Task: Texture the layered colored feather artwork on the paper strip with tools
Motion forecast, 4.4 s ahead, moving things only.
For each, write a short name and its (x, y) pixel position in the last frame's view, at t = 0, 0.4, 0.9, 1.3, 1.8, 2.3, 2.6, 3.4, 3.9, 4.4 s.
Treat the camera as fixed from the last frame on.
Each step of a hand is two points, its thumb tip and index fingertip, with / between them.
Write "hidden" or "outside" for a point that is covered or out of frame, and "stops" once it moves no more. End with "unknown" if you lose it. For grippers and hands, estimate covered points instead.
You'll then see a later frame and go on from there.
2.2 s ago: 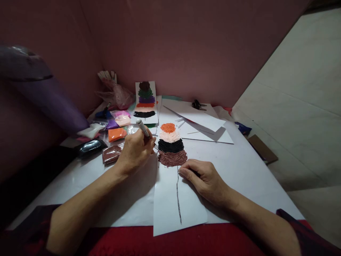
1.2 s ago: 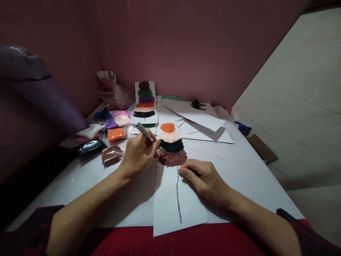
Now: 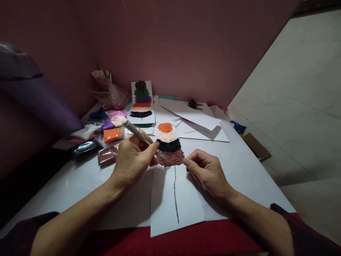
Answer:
metal fork with striped white handle: (144, 139) (140, 138) (141, 138) (139, 138) (181, 212) (227, 146) (209, 133) (200, 137) stops
left hand: (160, 142)/(152, 146) (158, 142)/(152, 148) (155, 140)/(149, 144) (153, 137)/(149, 142) (191, 195)/(188, 201) (208, 211)/(194, 191) (203, 214)/(197, 195) (203, 209)/(198, 192) stops
right hand: (183, 157)/(189, 166) (184, 155)/(191, 161) (186, 154)/(192, 166) (192, 148)/(195, 161) (186, 188)/(175, 176) (202, 152)/(197, 156) (189, 142)/(191, 144) (183, 145)/(186, 148) stops

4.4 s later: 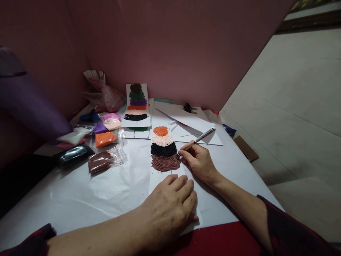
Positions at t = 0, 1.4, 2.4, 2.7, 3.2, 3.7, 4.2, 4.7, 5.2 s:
right hand: (180, 150)/(182, 153) (181, 147)/(182, 150) (183, 143)/(184, 146) (184, 143)/(185, 146) (183, 146)/(185, 150) (184, 145)/(185, 148) (186, 144)/(187, 148) (186, 145)/(188, 148) (186, 147)/(189, 151)

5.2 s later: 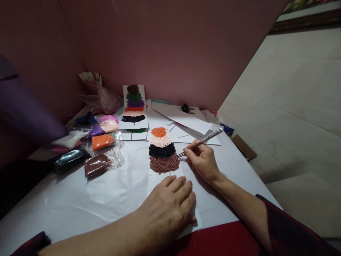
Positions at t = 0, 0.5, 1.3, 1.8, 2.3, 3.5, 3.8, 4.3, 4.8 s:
metal fork with striped white handle: (200, 143) (207, 145) (223, 138) (184, 148) (182, 150) (178, 158) (183, 158) (215, 141) (210, 144)
left hand: (199, 217)/(196, 198) (196, 203)/(194, 199) (179, 180)/(179, 192) (180, 186)/(179, 197) (180, 189)/(179, 199) (173, 172)/(178, 164) (170, 169)/(176, 169) (161, 158)/(163, 160) (166, 162)/(169, 165)
right hand: (184, 148)/(187, 152) (186, 149)/(188, 152) (208, 138)/(202, 147) (180, 153)/(190, 161) (176, 156)/(187, 160) (173, 162)/(180, 171) (179, 159)/(179, 169) (209, 140)/(197, 153) (197, 144)/(192, 151)

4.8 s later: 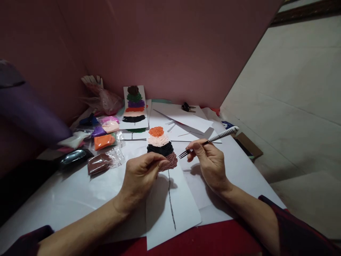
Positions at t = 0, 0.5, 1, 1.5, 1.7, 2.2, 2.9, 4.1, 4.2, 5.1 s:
metal fork with striped white handle: (208, 142) (208, 143) (208, 144) (205, 141) (204, 141) (206, 140) (205, 140) (194, 144) (194, 143) (197, 142)
left hand: (164, 160)/(166, 162) (153, 148)/(152, 152) (152, 150)/(153, 150) (171, 157)/(176, 165) (174, 157)/(179, 163) (177, 156)/(180, 164) (176, 156)/(179, 163) (185, 190)/(184, 198) (185, 190)/(184, 199) (182, 191)/(183, 199)
right hand: (194, 142)/(190, 149) (193, 144)/(188, 151) (192, 145)/(188, 152) (191, 141)/(189, 148) (192, 140)/(189, 148) (194, 138)/(192, 145) (194, 138)/(192, 146) (182, 153)/(185, 155) (182, 153)/(184, 155) (182, 150)/(187, 152)

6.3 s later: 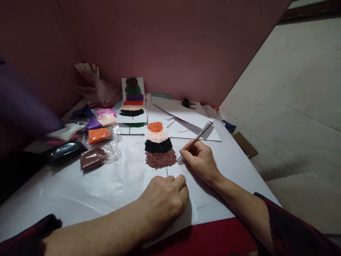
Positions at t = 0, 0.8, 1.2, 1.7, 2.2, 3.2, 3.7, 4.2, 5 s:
metal fork with striped white handle: (194, 142) (195, 142) (192, 142) (193, 141) (200, 138) (198, 137) (198, 137) (202, 140) (217, 149)
left hand: (179, 190)/(181, 197) (179, 190)/(181, 198) (180, 189)/(181, 197) (180, 189)/(181, 197) (178, 190)/(181, 197) (178, 191)/(180, 197) (182, 193)/(181, 196) (186, 197)/(183, 194) (186, 197)/(182, 196)
right hand: (181, 149)/(185, 152) (179, 150)/(184, 153) (178, 152)/(181, 155) (179, 150)/(183, 153) (182, 146)/(187, 149) (181, 141)/(185, 145) (181, 141)/(185, 145) (180, 146)/(182, 148) (192, 146)/(188, 150)

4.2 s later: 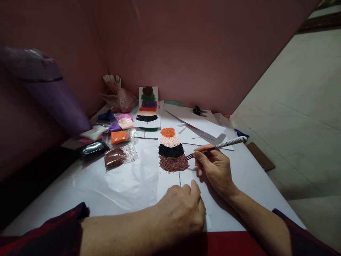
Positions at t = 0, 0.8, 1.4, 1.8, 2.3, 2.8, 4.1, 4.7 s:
metal fork with striped white handle: (216, 147) (232, 156) (242, 156) (221, 151) (196, 220) (184, 206) (164, 165) (150, 134)
left hand: (199, 203)/(195, 199) (199, 202)/(195, 201) (223, 228)/(192, 224) (204, 205)/(205, 211) (212, 205)/(210, 199) (202, 192)/(203, 193) (185, 163)/(188, 169) (162, 137)/(162, 146)
right hand: (194, 151)/(196, 153) (207, 152)/(202, 155) (212, 164)/(208, 172) (201, 161)/(198, 161) (198, 189)/(191, 189) (202, 178)/(198, 189) (193, 172)/(189, 180) (181, 185)/(192, 199)

